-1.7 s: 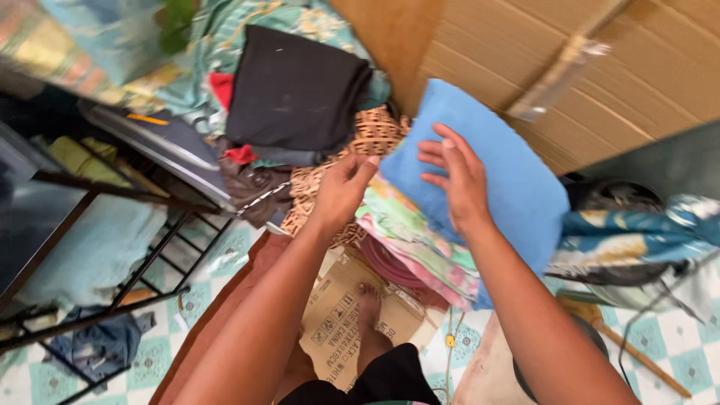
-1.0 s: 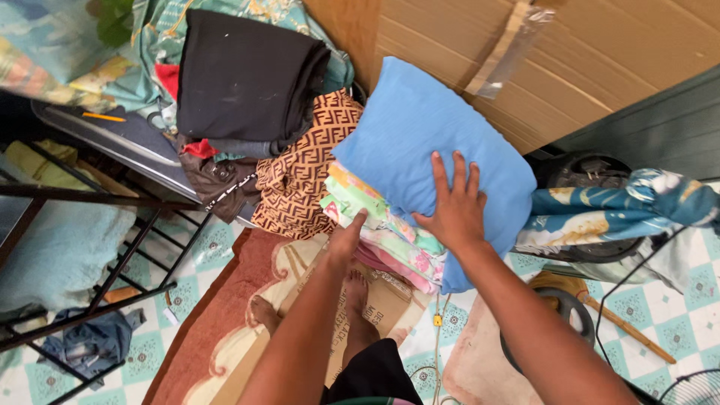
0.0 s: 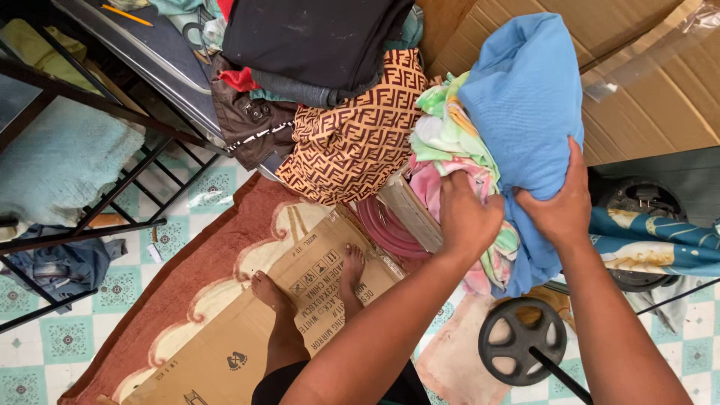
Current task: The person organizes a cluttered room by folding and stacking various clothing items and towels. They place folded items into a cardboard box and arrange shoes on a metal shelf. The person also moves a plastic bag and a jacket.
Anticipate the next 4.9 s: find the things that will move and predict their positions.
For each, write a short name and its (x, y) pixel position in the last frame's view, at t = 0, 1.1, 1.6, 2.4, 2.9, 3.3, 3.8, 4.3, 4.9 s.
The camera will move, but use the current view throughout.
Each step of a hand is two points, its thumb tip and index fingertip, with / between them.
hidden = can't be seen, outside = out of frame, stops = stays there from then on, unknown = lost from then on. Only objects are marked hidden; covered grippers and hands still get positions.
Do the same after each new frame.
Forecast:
stack of folded blue and floral linens: (506, 152) (498, 166) (465, 171) (202, 252) (206, 263) (221, 246) (186, 218) (177, 184) (170, 171)
left hand: (490, 195)/(468, 172) (447, 172)/(453, 172) (398, 185)/(413, 185) (201, 231)/(233, 217) (200, 257)/(225, 242) (195, 251)/(216, 235) (139, 230)/(158, 213) (99, 180)/(110, 161) (129, 183)/(128, 180)
right hand: (517, 190)/(576, 137) (523, 195)/(575, 140) (430, 238)/(461, 151) (179, 217)/(196, 139) (199, 236)/(205, 193) (222, 217)/(230, 187) (164, 173)/(168, 148) (170, 146)/(164, 130) (158, 135)/(149, 105)

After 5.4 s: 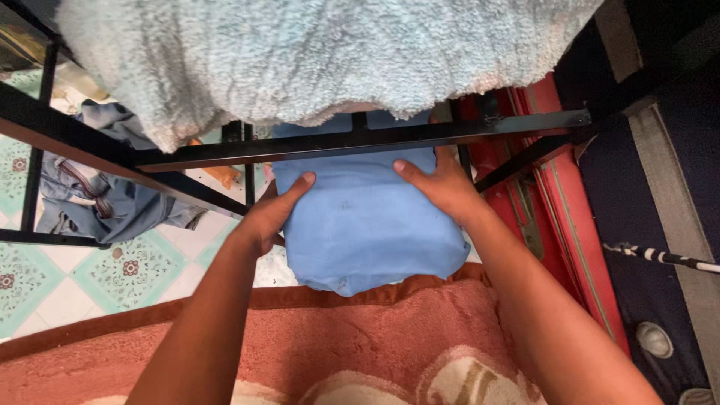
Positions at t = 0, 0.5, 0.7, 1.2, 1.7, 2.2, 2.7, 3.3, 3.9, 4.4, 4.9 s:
stack of folded blue and floral linens: (366, 208) (372, 208) (361, 205) (326, 169) (330, 170) (312, 158) (325, 151) (326, 151) (348, 150) (361, 172) (464, 255)
left hand: (314, 173)/(289, 176) (303, 210)/(306, 233) (298, 206)/(324, 223) (258, 147)/(256, 145) (261, 168)/(280, 194) (249, 141)/(248, 137) (257, 174)/(260, 172) (260, 153)/(256, 153) (304, 147)/(290, 112) (333, 191)/(346, 154) (418, 258)/(441, 229)
right hand: (397, 164)/(427, 127) (422, 187)/(430, 188) (418, 192)/(401, 205) (366, 138)/(374, 118) (371, 135)/(391, 128) (349, 141)/(352, 123) (385, 118)/(398, 117) (376, 124)/(383, 113) (397, 112)/(416, 87) (397, 163)/(404, 136) (464, 236)/(458, 202)

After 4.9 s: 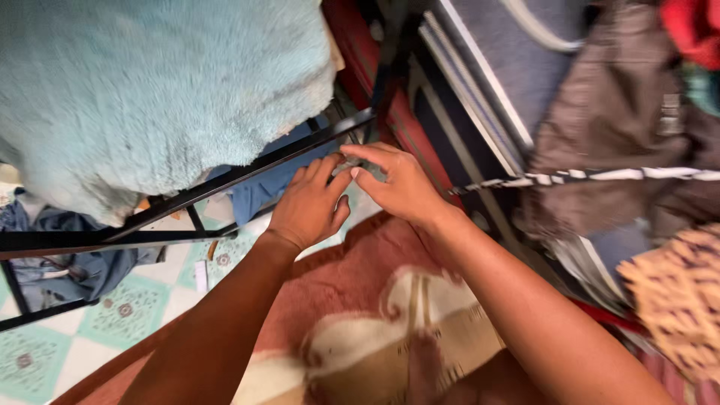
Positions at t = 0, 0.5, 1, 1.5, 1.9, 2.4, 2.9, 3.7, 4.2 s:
left hand: (343, 202)/(351, 172) (537, 264)/(585, 217) outside unknown
right hand: (356, 172)/(344, 147) (623, 243)/(610, 195) outside outside outside outside outside outside outside

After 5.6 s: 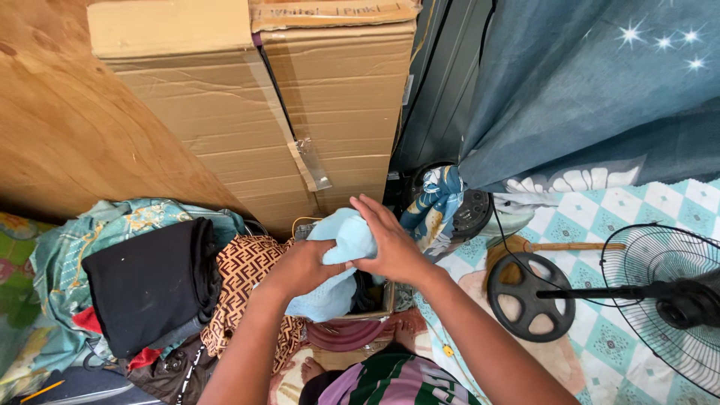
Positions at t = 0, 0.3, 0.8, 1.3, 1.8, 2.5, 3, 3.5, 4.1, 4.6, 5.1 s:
light blue towel: (332, 264) (333, 267) (354, 246) (338, 194) (344, 259) (335, 271) (334, 289) (343, 257) (336, 266) (332, 260) (328, 263)
left hand: (350, 265)/(340, 253) (351, 273)/(344, 251) (308, 257)/(297, 248) (272, 185)/(255, 165) (297, 319)/(299, 296) (288, 344)/(296, 320) (273, 365)/(288, 347) (293, 238)/(291, 214) (292, 294)/(283, 274) (315, 272)/(309, 237) (320, 280)/(312, 245)
right hand: (353, 265)/(354, 201) (361, 259)/(360, 231) (380, 222)/(377, 194) (400, 153)/(403, 129) (403, 309)/(392, 287) (383, 340)/(379, 316) (387, 351)/(390, 346) (399, 251)/(410, 238) (384, 294)/(377, 273) (355, 271)/(357, 238) (355, 251)/(367, 233)

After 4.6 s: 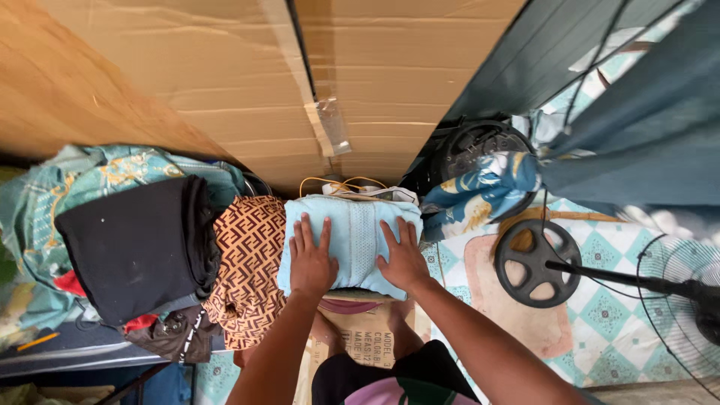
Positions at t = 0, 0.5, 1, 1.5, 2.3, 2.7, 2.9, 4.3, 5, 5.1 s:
light blue towel: (351, 245) (345, 243) (348, 243) (342, 241) (342, 240) (345, 238) (351, 241) (358, 244) (365, 248) (365, 248)
left hand: (331, 258)/(326, 217) (335, 265)/(327, 224) (329, 256)/(326, 225) (317, 265)/(311, 239) (310, 278)/(302, 255) (338, 281)/(320, 253) (351, 278)/(322, 248) (369, 270)/(331, 241) (353, 232)/(344, 234) (324, 200)/(323, 206)
right hand: (377, 258)/(382, 220) (374, 229)/(389, 207) (389, 281)/(389, 264) (357, 230)/(356, 214) (342, 231)/(324, 214) (329, 238)/(307, 223) (331, 239)/(314, 225) (386, 203)/(389, 202) (374, 200)/(390, 190) (375, 201)/(390, 191)

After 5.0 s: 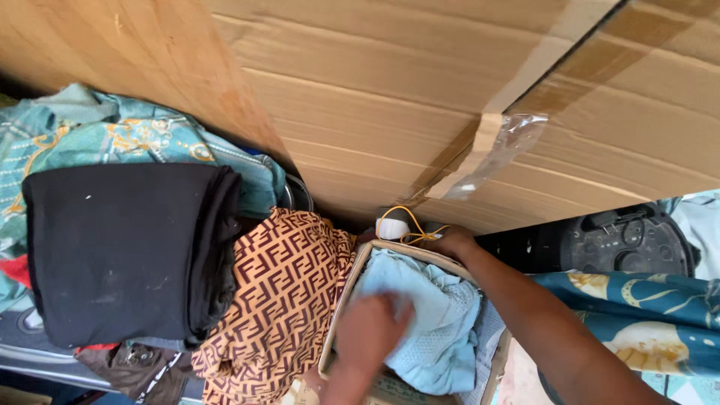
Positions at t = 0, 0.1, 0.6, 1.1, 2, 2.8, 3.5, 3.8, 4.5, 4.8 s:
white sneaker with black stripes: (391, 228) (391, 228) (384, 229) (391, 225) (323, 304) (358, 331) (355, 327) (364, 323) (375, 303) (363, 309)
white sneaker with black stripes: (433, 234) (434, 238) (435, 238) (471, 245) (524, 316) (461, 358) (456, 360) (409, 404) outside outside
left hand: (408, 304)/(389, 299) (378, 244)/(372, 251) (396, 218)/(373, 217) (395, 206)/(363, 213) (266, 320)/(312, 328) (305, 375)/(335, 403) (309, 381)/(326, 391) (323, 388)/(330, 387) (327, 392)/(331, 375) outside/(325, 375)
right hand: (422, 249)/(441, 241) (422, 250)/(442, 242) (426, 244)/(447, 250) (491, 244)/(488, 259) (578, 349)/(531, 349) outside outside outside/(421, 385) outside outside

